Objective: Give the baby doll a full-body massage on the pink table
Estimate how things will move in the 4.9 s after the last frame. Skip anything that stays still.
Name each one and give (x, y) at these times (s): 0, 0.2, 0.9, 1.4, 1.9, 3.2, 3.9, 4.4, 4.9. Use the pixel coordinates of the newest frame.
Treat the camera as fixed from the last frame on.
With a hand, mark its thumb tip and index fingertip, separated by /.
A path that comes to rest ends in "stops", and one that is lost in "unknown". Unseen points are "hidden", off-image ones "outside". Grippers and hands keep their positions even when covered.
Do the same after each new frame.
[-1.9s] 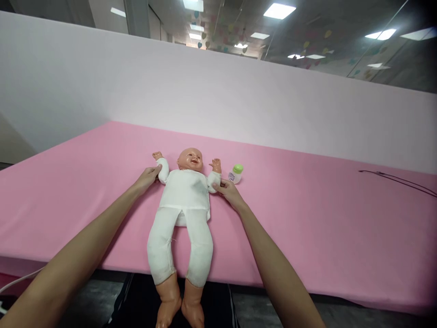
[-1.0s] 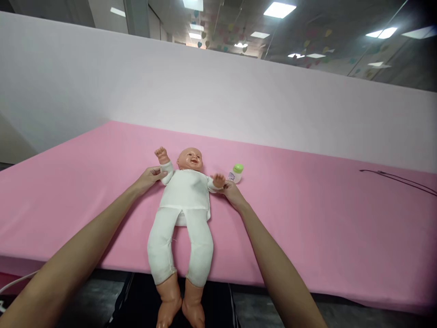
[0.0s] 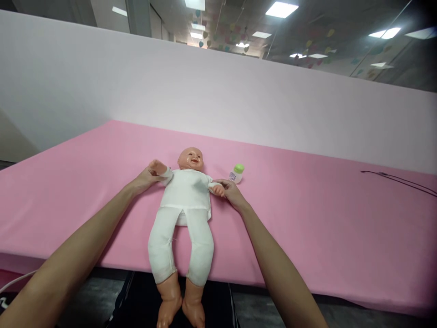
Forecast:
left hand: (168, 177)/(169, 173) (167, 167)/(167, 175) (165, 189)/(165, 183) (165, 163)/(167, 171) unknown
right hand: (213, 190)/(211, 184) (212, 185)/(211, 182) (215, 194)/(211, 191) (212, 181)/(213, 180) (213, 192)/(211, 188) (241, 182)/(241, 189) (240, 174)/(240, 164) (225, 180)/(229, 162) (180, 198)/(191, 162)

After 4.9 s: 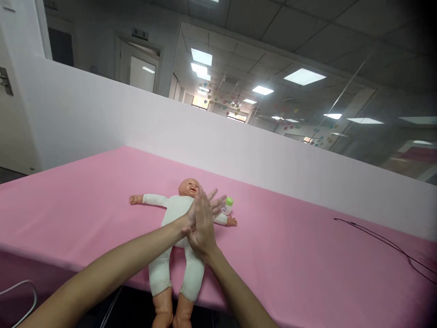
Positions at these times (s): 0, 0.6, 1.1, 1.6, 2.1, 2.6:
left hand: (208, 191)/(221, 189) (197, 211)/(197, 203) (190, 211)/(184, 199) (195, 212)/(191, 201) (185, 224)/(183, 210) (184, 212)/(177, 199)
right hand: (184, 217)/(195, 190) (188, 220)/(187, 205) (192, 214)/(198, 205) (189, 213)/(193, 202) (187, 226)/(193, 215) (191, 213)/(199, 206)

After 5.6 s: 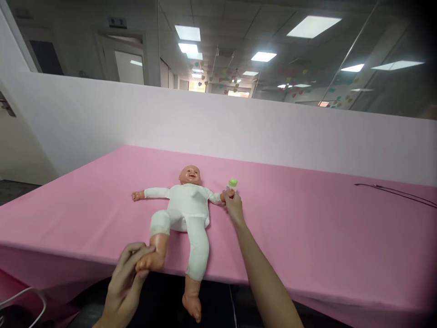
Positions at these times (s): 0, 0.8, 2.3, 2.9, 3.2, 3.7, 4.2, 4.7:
left hand: (145, 266)/(152, 251) (154, 230)/(157, 225) (162, 224)/(166, 219) (145, 265)/(151, 261) (173, 217)/(175, 214) (167, 238)/(169, 232) (171, 207)/(173, 209) (156, 255)/(158, 245)
right hand: (222, 189)/(226, 193) (226, 185)/(220, 190) (216, 187)/(209, 189) (230, 185)/(224, 188) (218, 185)/(211, 188) (218, 185)/(211, 191) (212, 188)/(207, 195) (227, 184)/(220, 186)

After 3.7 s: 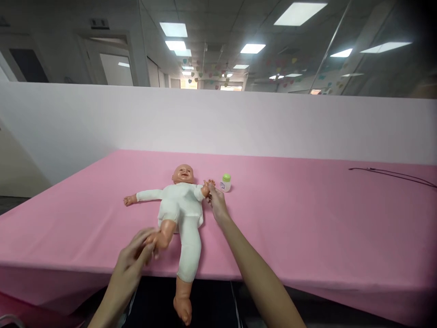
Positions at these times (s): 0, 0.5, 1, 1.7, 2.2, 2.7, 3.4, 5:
left hand: (157, 241)/(160, 234) (159, 208)/(163, 210) (145, 259)/(150, 248) (164, 210)/(169, 208) (142, 241)/(149, 233) (159, 220)/(165, 216) (171, 201)/(176, 202) (144, 225)/(152, 231)
right hand: (209, 182)/(204, 188) (203, 186)/(199, 192) (219, 180)/(213, 183) (206, 184)/(201, 189) (216, 181)/(210, 183) (214, 182)/(209, 186) (196, 190)/(194, 196) (209, 183)/(202, 187)

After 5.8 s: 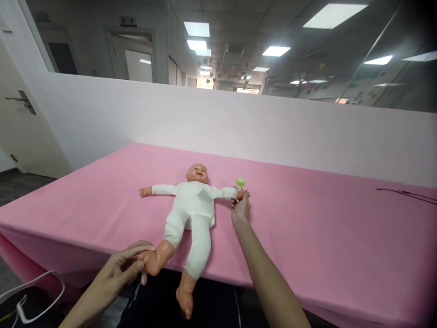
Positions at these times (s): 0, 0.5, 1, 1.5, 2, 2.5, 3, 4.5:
left hand: (146, 258)/(155, 250) (168, 299)/(171, 280) (159, 300)/(164, 282) (158, 236)/(160, 234) (185, 180)/(182, 176) (187, 183)/(187, 188) (171, 189)/(160, 191) (192, 183)/(189, 183)
right hand: (247, 190)/(238, 193) (245, 192)/(246, 191) (240, 197)/(244, 193) (218, 197)/(214, 196) (210, 197)/(211, 209) (209, 198)/(212, 208) (209, 201)/(211, 210) (201, 206)/(203, 206)

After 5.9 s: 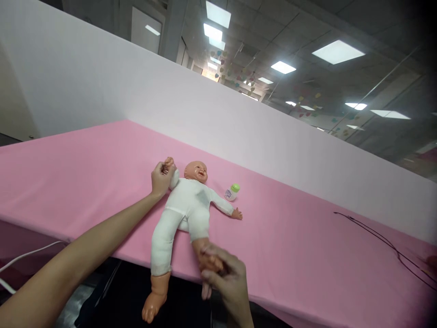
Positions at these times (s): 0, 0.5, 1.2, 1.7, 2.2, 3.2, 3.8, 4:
left hand: (173, 166)/(169, 170) (169, 164)/(166, 172) (183, 173)/(178, 177) (176, 168)/(172, 172) (164, 162)/(163, 172) (172, 165)/(169, 171) (167, 164)/(165, 173) (177, 169)/(174, 173)
right hand: (199, 267)/(202, 250) (202, 253)/(204, 245) (199, 219)/(200, 214) (206, 237)/(205, 230) (212, 259)/(212, 250) (202, 258)/(200, 250) (203, 258)/(203, 250) (201, 262)/(199, 255)

